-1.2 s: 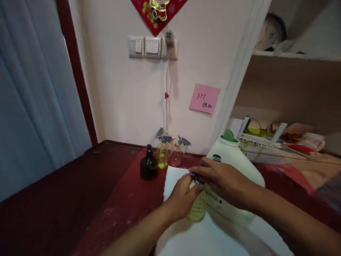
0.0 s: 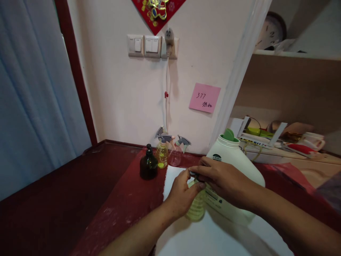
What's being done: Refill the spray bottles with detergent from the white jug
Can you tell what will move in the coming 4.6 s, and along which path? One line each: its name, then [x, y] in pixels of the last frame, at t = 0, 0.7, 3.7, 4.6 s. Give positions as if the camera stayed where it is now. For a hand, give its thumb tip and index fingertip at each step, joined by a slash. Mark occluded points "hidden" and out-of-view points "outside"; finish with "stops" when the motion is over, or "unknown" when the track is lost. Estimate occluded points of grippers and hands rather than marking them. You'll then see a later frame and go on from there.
clear green spray bottle with grey trigger head: [196, 203] [196, 204] hidden [282, 179]

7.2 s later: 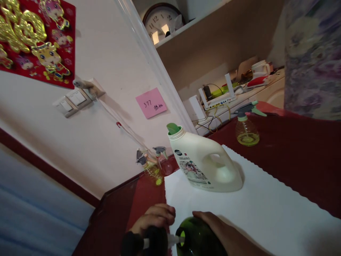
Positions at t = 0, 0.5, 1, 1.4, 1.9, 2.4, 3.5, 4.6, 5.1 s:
dark green round bottle: [198, 240] [201, 240] [205, 231] [207, 224] [205, 224] [198, 216] stops
black pump head with white tube: [152, 241] [123, 234] [124, 214] [135, 227] [137, 225] [125, 237] stops
white detergent jug with green spout: [203, 162] [203, 162] [203, 162] [203, 162] [203, 162] [203, 162] [211, 161] [233, 177] [231, 176]
left hand: [139, 247]/[157, 225] outside/[128, 213] [128, 221]/[129, 205] [134, 231]/[138, 222] [134, 228]/[137, 212] [171, 225]/[168, 193] [193, 222]/[177, 183] [192, 204]/[186, 189] [193, 203]/[187, 193]

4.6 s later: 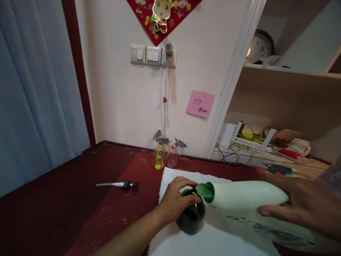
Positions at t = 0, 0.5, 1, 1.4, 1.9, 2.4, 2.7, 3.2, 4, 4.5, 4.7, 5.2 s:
white detergent jug with green spout: [256, 208] [254, 206] [253, 204] stops

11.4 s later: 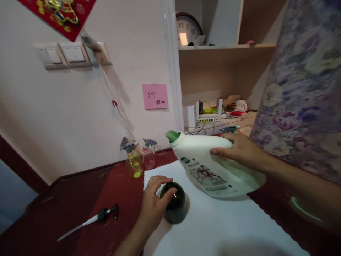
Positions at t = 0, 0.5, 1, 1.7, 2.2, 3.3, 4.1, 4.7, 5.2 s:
black pump head with white tube: [96, 218] [96, 218] [96, 218] [103, 218] [95, 187] [166, 180] [170, 181] [168, 189] [168, 191]
white detergent jug with green spout: [214, 166] [191, 160] stops
left hand: [174, 187]/[173, 182] [174, 186]/[173, 181] [173, 186]/[171, 178] [103, 216]/[105, 201] [104, 188]/[104, 178] [173, 186]/[167, 180] [174, 193]/[172, 181] [178, 193]/[170, 187] [178, 195]/[174, 183]
right hand: [209, 151]/[216, 148] [199, 150]/[203, 153] [203, 168]/[206, 157] [175, 217]/[176, 182] [175, 219]/[175, 181] [176, 221]/[174, 180] [176, 186]/[165, 172] [175, 188]/[159, 182] [174, 189]/[158, 184]

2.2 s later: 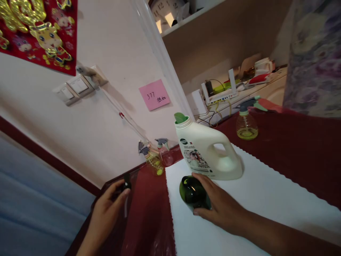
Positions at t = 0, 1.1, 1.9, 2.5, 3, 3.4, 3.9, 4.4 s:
dark green round bottle: [194, 194] [195, 192] [190, 203] stops
black pump head with white tube: [123, 190] [181, 175] [183, 177] [182, 185] stops
left hand: [129, 190]/[128, 182] [187, 181]/[182, 175] [190, 187]/[187, 176] [194, 186]/[186, 181] [194, 188]/[189, 177] [194, 187]/[190, 180] [195, 186]/[188, 180] [194, 187]/[187, 177]
right hand: [198, 211]/[191, 175] [199, 212]/[191, 174] [188, 181]/[173, 170] [188, 183]/[170, 180] stops

